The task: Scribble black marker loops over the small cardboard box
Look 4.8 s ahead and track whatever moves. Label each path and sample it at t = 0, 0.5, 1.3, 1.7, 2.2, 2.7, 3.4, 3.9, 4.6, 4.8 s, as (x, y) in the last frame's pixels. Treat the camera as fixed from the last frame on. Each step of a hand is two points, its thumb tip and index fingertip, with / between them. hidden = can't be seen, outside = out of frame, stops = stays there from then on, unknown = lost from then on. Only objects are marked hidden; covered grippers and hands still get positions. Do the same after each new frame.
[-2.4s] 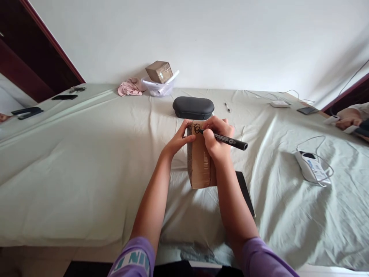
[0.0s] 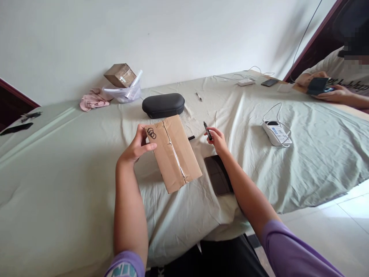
small cardboard box with black scribbles: (174, 153) (176, 157) (176, 159) (175, 159) (175, 159) (172, 159) (173, 160) (173, 160) (176, 162) (176, 163)
black marker: (208, 132) (205, 134) (203, 137) (202, 137) (203, 140) (195, 139) (198, 123) (211, 128) (209, 131) (205, 126)
black marker cap: (191, 138) (191, 138) (191, 138) (191, 138) (191, 138) (191, 139) (195, 121) (212, 119) (210, 124) (207, 127)
left hand: (158, 144)/(151, 131) (164, 154)/(154, 131) (163, 155)/(153, 132) (161, 155)/(151, 132) (162, 155)/(152, 132) (159, 154)/(148, 133) (159, 154)/(149, 134) (161, 154)/(150, 133) (163, 157)/(153, 135) (163, 158)/(153, 135)
right hand: (210, 132)/(207, 131) (211, 137)/(205, 135) (207, 139)/(201, 136) (206, 139)/(201, 136) (202, 141)/(199, 136) (189, 141)/(191, 134) (195, 125)/(193, 125) (213, 109)/(210, 123) (208, 115)/(207, 122) (202, 121)/(201, 125)

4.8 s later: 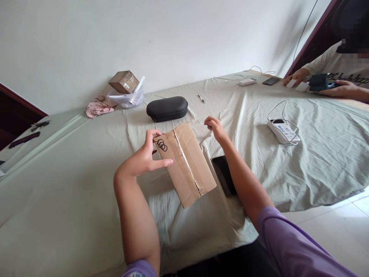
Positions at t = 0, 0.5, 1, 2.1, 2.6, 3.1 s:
small cardboard box with black scribbles: (185, 165) (187, 167) (179, 157) (184, 187) (191, 198) (193, 185)
black marker: (210, 128) (211, 138) stops
black marker cap: (213, 128) (207, 135) (203, 141) stops
left hand: (173, 161)/(161, 138) (174, 162)/(164, 138) (191, 183)/(155, 156) (216, 219)/(163, 189) unknown
right hand: (207, 123)/(206, 127) (196, 132)/(191, 130) (195, 178)/(197, 153) (217, 202)/(215, 170) (213, 202)/(196, 186) (202, 212)/(205, 160)

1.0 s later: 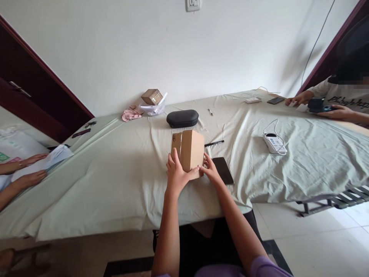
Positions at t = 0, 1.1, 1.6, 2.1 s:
small cardboard box with black scribbles: (188, 151) (190, 168) (193, 177) (195, 170)
left hand: (194, 166)/(173, 148) (207, 188)/(177, 166) unknown
right hand: (197, 165)/(201, 152) (208, 177)/(211, 163) (206, 177)/(197, 172) (199, 185)/(205, 155)

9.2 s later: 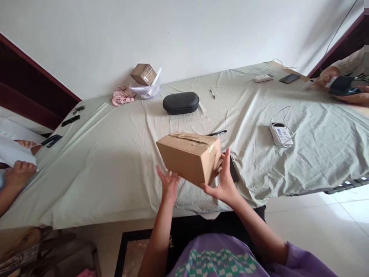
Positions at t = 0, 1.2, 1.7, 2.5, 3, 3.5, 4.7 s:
small cardboard box with black scribbles: (190, 158) (201, 164) (208, 169) (198, 171) (195, 162) (193, 158) (191, 154)
black marker: (217, 133) (217, 133) (217, 133) (217, 133) (214, 134) (213, 138) (201, 162)
left hand: (175, 173)/(157, 163) (179, 184)/(168, 157) (194, 199)/(171, 161) (187, 186)/(179, 156) (185, 177)/(179, 152) (183, 171)/(177, 151) (178, 154)/(177, 146)

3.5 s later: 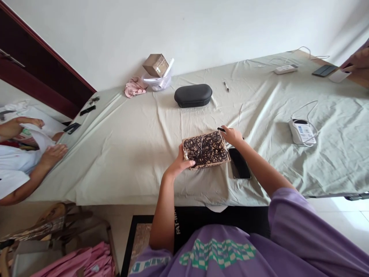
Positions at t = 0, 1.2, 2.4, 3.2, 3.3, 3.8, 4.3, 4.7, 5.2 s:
small cardboard box with black scribbles: (205, 151) (203, 146) (194, 145) (200, 147) (200, 147) (200, 145) (201, 148) stops
black marker: (225, 132) (223, 151) (216, 152) (206, 141) (207, 144) (206, 142) (242, 144) (242, 150) (233, 146)
black marker cap: (220, 129) hidden (226, 138) stops
left hand: (195, 162)/(189, 142) (191, 146)/(189, 138) (193, 150)/(171, 133) unknown
right hand: (220, 132)/(222, 128) (208, 148)/(207, 148) (196, 164)/(212, 139) (195, 135)/(193, 137) (196, 137)/(196, 139) (195, 136)/(199, 141) (229, 138)/(230, 137) (241, 154)/(242, 144) (234, 149)/(232, 145)

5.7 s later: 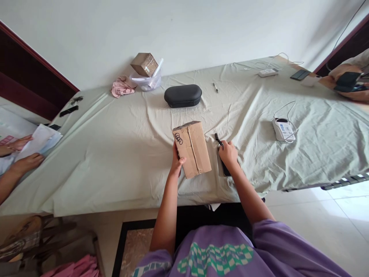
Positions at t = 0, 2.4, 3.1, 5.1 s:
small cardboard box with black scribbles: (193, 149) (192, 150) (193, 151) (201, 147)
black marker: (220, 143) (224, 130) hidden hidden
black marker cap: (216, 136) (224, 127) hidden hidden
left hand: (186, 157)/(178, 140) (184, 157)/(179, 143) (185, 158)/(178, 142) (199, 171)/(183, 148)
right hand: (222, 146)/(221, 143) (221, 126)/(219, 131) (222, 129)/(221, 137) (219, 163)/(233, 153)

